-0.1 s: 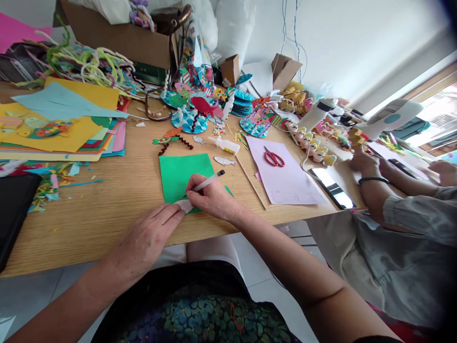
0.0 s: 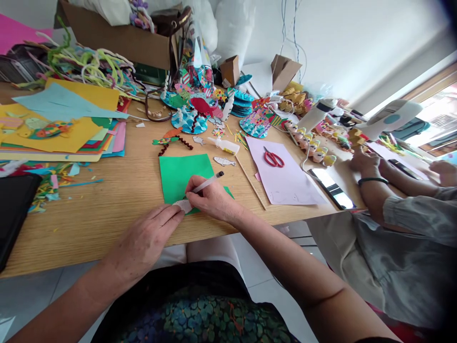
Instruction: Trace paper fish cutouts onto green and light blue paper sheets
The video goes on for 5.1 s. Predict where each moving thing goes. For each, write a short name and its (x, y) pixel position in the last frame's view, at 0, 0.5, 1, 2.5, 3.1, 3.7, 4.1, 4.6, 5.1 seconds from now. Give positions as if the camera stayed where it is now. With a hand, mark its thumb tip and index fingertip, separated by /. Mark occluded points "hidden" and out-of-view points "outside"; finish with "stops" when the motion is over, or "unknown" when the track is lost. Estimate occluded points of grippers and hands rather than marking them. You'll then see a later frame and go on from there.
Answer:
clear pen with black end: (204, 184) (198, 185) (190, 185) (208, 206) (211, 203) (208, 206) (208, 205) (207, 202) (199, 183)
left hand: (167, 222)/(187, 214) (170, 223)/(186, 213) (169, 225)/(186, 215) (174, 202)/(180, 215) (177, 204)/(181, 212) (173, 244)/(185, 245) (187, 235)/(195, 223) (187, 222)/(190, 212) (185, 224)/(189, 213)
right hand: (189, 195)/(190, 197) (184, 199)/(182, 201) (176, 201)/(175, 204) (189, 198)/(188, 198) (193, 197)/(190, 198) (191, 198)/(189, 198) (189, 199)/(188, 198) (189, 198)/(187, 199) (185, 196)/(183, 197)

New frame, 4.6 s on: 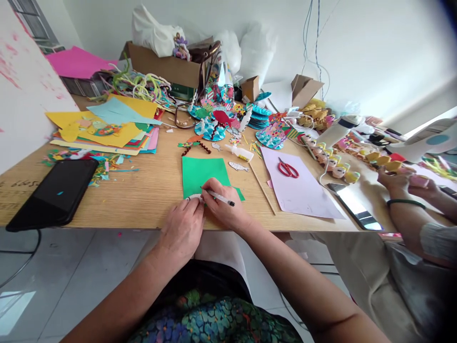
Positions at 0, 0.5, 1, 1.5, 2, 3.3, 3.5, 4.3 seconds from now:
clear pen with black end: (220, 197) (214, 180) (213, 181) (206, 179) (202, 178) stops
right hand: (205, 191)/(202, 193) (201, 189)/(200, 190) (199, 191)/(198, 193) (195, 191)/(193, 193) (190, 193)/(189, 195) stops

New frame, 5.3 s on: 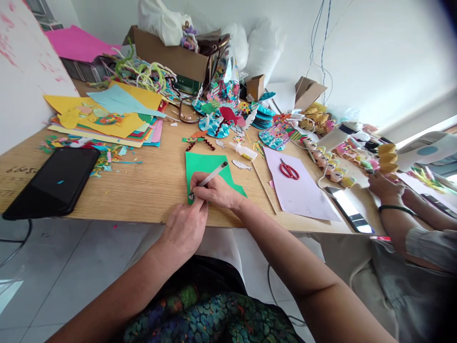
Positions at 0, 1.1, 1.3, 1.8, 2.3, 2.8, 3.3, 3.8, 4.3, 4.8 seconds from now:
clear pen with black end: (211, 176) (208, 178) (205, 177) (234, 183) (233, 190) (225, 195) (217, 194) (214, 195) (221, 196) (224, 196)
large white paper fish cutout: (193, 198) (194, 199) (193, 199) (202, 195) (203, 196) (196, 196) stops
left hand: (199, 211)/(205, 204) (199, 211)/(204, 206) (199, 211)/(204, 205) (200, 208)/(205, 203) (196, 195)/(203, 205) (196, 191)/(197, 197) (194, 192)/(196, 195) stops
right hand: (195, 192)/(194, 193) (195, 193)/(194, 195) (196, 194)/(195, 195) (213, 181)/(213, 182) (218, 186)/(216, 187) (204, 198)/(205, 199) (198, 198)/(198, 200) (197, 198)/(196, 200) (204, 201)/(204, 202) (207, 202)/(208, 203)

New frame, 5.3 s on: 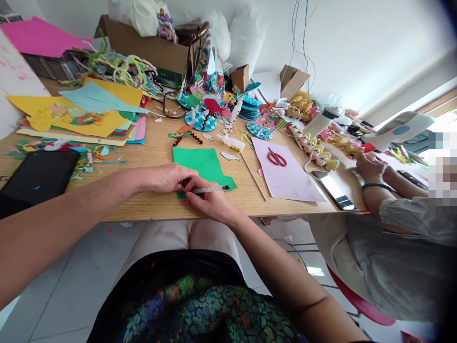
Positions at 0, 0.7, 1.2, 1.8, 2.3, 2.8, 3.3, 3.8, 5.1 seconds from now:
clear pen with black end: (206, 190) (204, 190) (216, 187) (250, 208) (249, 207) (240, 205) (240, 206) (249, 202) (220, 190)
large white paper fish cutout: hidden hidden (188, 191) (196, 189) (200, 187) (195, 183) (154, 165) stops
left hand: (184, 189)/(186, 189) (184, 189)/(185, 189) (183, 188)/(189, 190) (183, 189)/(191, 189) (192, 193)/(198, 189) (186, 185)/(196, 182) (153, 170)/(157, 162) (177, 195)/(185, 182) (179, 200)/(192, 195)
right hand: (189, 193)/(188, 195) (188, 194)/(186, 195) (197, 195)/(197, 196) (235, 191)/(229, 188) (238, 191)/(231, 186) (233, 191)/(228, 184) (234, 191)/(228, 184) (238, 190)/(234, 183) (204, 186)/(200, 186)

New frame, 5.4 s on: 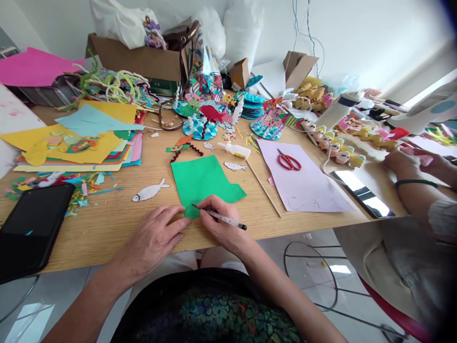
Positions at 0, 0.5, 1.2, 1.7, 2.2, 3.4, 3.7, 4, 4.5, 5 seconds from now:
right hand: (202, 212)/(198, 211) (201, 212)/(197, 212) (206, 215)/(201, 217) (207, 216)/(203, 218) (201, 212)/(198, 213) (202, 212)/(199, 214) (207, 217)/(204, 220) (208, 217)/(204, 220) (202, 213)/(199, 215) (209, 218)/(206, 221)

